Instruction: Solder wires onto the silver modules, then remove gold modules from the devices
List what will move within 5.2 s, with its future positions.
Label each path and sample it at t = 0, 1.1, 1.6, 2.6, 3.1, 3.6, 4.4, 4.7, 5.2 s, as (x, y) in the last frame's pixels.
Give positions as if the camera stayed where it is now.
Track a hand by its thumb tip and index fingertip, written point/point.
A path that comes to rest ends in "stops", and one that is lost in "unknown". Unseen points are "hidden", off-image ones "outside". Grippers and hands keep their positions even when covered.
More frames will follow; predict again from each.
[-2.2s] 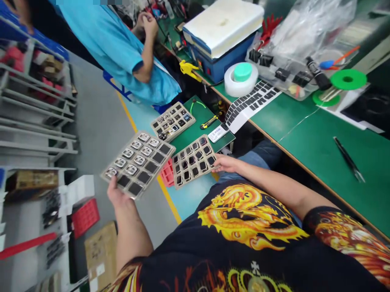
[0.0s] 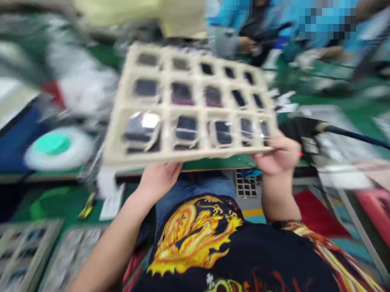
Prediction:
beige tray of black-screen devices: (195, 101) (227, 155) (214, 162) (208, 168) (203, 178) stops
black tweezers: hidden hidden (136, 142) (128, 145) stops
square watch device with gold module: (147, 59) (182, 135) (178, 145) (178, 147) (173, 154) (170, 158) stops
purple watch device with gold module: (249, 78) (252, 122) (234, 135) (231, 144) (228, 151) stops
square watch device with gold module: (207, 69) (218, 129) (207, 141) (205, 147) (200, 155) stops
square watch device with gold module: (230, 73) (235, 124) (221, 138) (219, 146) (214, 153) stops
square watch device with gold module: (180, 64) (200, 132) (193, 143) (191, 148) (185, 156) stops
purple watch device with gold module: (212, 97) (226, 152) (211, 159) (208, 166) (202, 175) stops
square watch device with gold module: (145, 88) (185, 161) (180, 165) (177, 169) (168, 180) stops
purple watch device with gold module: (181, 93) (205, 158) (196, 163) (192, 168) (185, 178) stops
square watch device with gold module: (238, 98) (246, 146) (226, 155) (222, 163) (218, 172) stops
left hand: (176, 171)/(174, 169) (171, 156)/(174, 152) (132, 151)/(137, 148) (174, 145)/(177, 138) (168, 150)/(172, 146) (168, 158)/(169, 152) (170, 164)/(166, 161) (170, 165)/(172, 154) (171, 165)/(169, 157)
right hand: (266, 143)/(250, 126) (271, 169)/(262, 158) (246, 177)/(241, 169) (240, 173)/(234, 175) (237, 186)/(238, 195) (246, 174)/(247, 175) (226, 154)/(230, 148) (225, 155)/(227, 149) (226, 156)/(230, 151)

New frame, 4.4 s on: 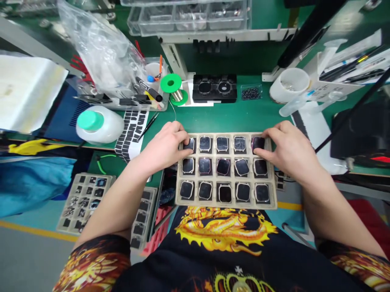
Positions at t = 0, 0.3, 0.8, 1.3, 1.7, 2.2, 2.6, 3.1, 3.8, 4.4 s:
square watch device with gold module: (190, 144) (189, 144) (189, 145) (189, 144) (190, 128) (193, 120) stops
purple watch device with gold module: (258, 144) (258, 145) (259, 146) (260, 145) (260, 144) (260, 145) (259, 145) (260, 147) (230, 118) (228, 120)
left hand: (189, 149)/(186, 146) (189, 151)/(192, 139) (191, 151)/(189, 141) (190, 146)/(193, 143) (181, 136)/(189, 132) (185, 122)/(195, 121) (182, 114)/(189, 106) (193, 125)/(200, 116) (210, 138)/(208, 133) (207, 150)/(205, 141)
right hand: (256, 146)/(263, 138) (255, 147)/(260, 139) (256, 148)/(263, 143) (257, 147)/(257, 138) (256, 147)/(259, 140) (257, 147)/(258, 140) (256, 149)/(255, 139) (261, 149)/(257, 144) (239, 117)/(230, 118) (225, 124)/(235, 118)

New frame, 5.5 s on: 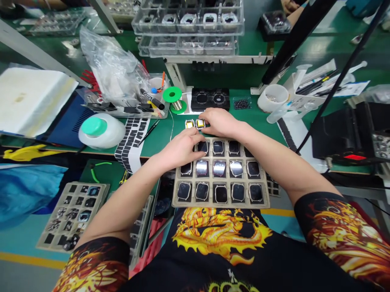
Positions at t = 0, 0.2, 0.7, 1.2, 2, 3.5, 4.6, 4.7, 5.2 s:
square watch device with gold module: (218, 147) (218, 147) (218, 147) (218, 149) (216, 135) (208, 122) stops
square watch device with gold module: (234, 148) (234, 148) (234, 148) (234, 148) (234, 148) (234, 148) (233, 148) (233, 148) (235, 156)
right hand: (204, 129)/(202, 124) (202, 130)/(200, 123) (219, 133)/(218, 135) (218, 150)/(222, 147) (228, 135)/(221, 136) (231, 131)/(230, 133) (233, 150)/(233, 143) (233, 150)/(233, 144) (242, 162)/(238, 154)

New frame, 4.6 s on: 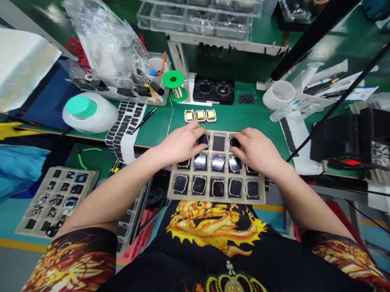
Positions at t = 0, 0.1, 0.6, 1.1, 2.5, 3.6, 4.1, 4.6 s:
square watch device with gold module: (234, 144) (234, 143) (236, 151) (236, 145) (213, 113) (219, 114) stops
square watch device with gold module: (203, 140) (203, 140) (203, 140) (203, 140) hidden (203, 142) (213, 140) (235, 113)
left hand: (205, 144)/(206, 136) (204, 145)/(206, 135) (204, 145)/(205, 137) (205, 145)/(204, 138) (202, 140)/(207, 138) (199, 148)/(202, 143) (193, 135)/(193, 134) (198, 125)/(194, 115)
right hand: (233, 146)/(234, 139) (233, 146)/(233, 139) (242, 158)/(239, 150) (237, 146)/(236, 143) (215, 129)/(211, 123) (209, 145)/(206, 139) (224, 139)/(220, 141) (240, 121)/(237, 117)

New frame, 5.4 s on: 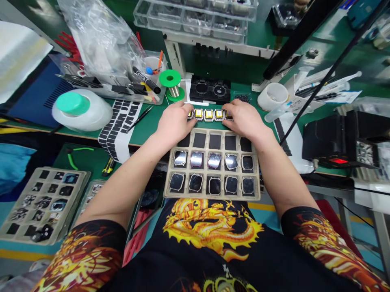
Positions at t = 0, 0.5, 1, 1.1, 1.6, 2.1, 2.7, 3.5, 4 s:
purple watch device with gold module: (199, 114) (202, 111) (204, 110) (205, 108) (202, 110) stops
purple watch device with gold module: (214, 161) (214, 161) (214, 161) (214, 161) (214, 161) (213, 159) (214, 169) (221, 134) (222, 126)
square watch device with gold module: (180, 158) (180, 158) (180, 158) (180, 158) (180, 158) (181, 158) (179, 168) stops
left hand: (193, 119)/(192, 114) (201, 119)/(196, 113) (212, 115)/(200, 110) (211, 115)/(200, 110) (183, 157)/(184, 152) (183, 163)/(185, 154) (181, 175)/(183, 164) (181, 174)/(181, 164) (182, 173)/(181, 170)
right hand: (226, 120)/(223, 111) (222, 122)/(226, 108) (216, 116)/(225, 109) (216, 116)/(226, 109) (216, 162)/(221, 160) (214, 165)/(219, 160) (214, 172)/(218, 167) (227, 138)/(227, 138) (227, 133)/(224, 132)

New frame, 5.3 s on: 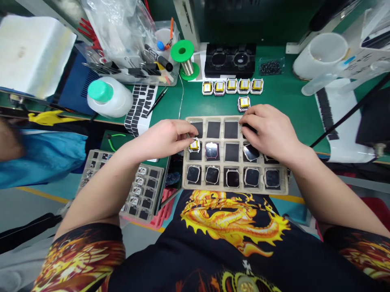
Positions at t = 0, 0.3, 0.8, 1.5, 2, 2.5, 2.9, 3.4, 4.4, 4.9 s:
square watch device with gold module: (194, 146) (194, 148) (208, 108) stops
purple watch device with gold module: (212, 151) (212, 151) (212, 151) (214, 150) (214, 142) (217, 105) (222, 104) stops
square watch device with gold module: (250, 152) (250, 152) (250, 152) (252, 150) (252, 151) (252, 151) (254, 151) (260, 97) (255, 104) (255, 104)
left hand: (194, 140)/(198, 138) (195, 149)/(194, 148) (209, 104)/(208, 104) (211, 157)/(212, 145) (214, 140)/(214, 142) (214, 99)/(217, 101) (221, 96)/(224, 100) (234, 146)/(230, 144) (233, 182)/(230, 173) (232, 179)/(235, 173)
right hand: (245, 126)/(238, 126) (245, 125)/(239, 126) (245, 127)/(238, 126) (255, 156)/(249, 144) (255, 156)/(248, 145) (258, 155)/(250, 146) (254, 154)/(250, 148) (268, 97)/(263, 97) (273, 114)/(263, 115) (280, 147)/(273, 142)

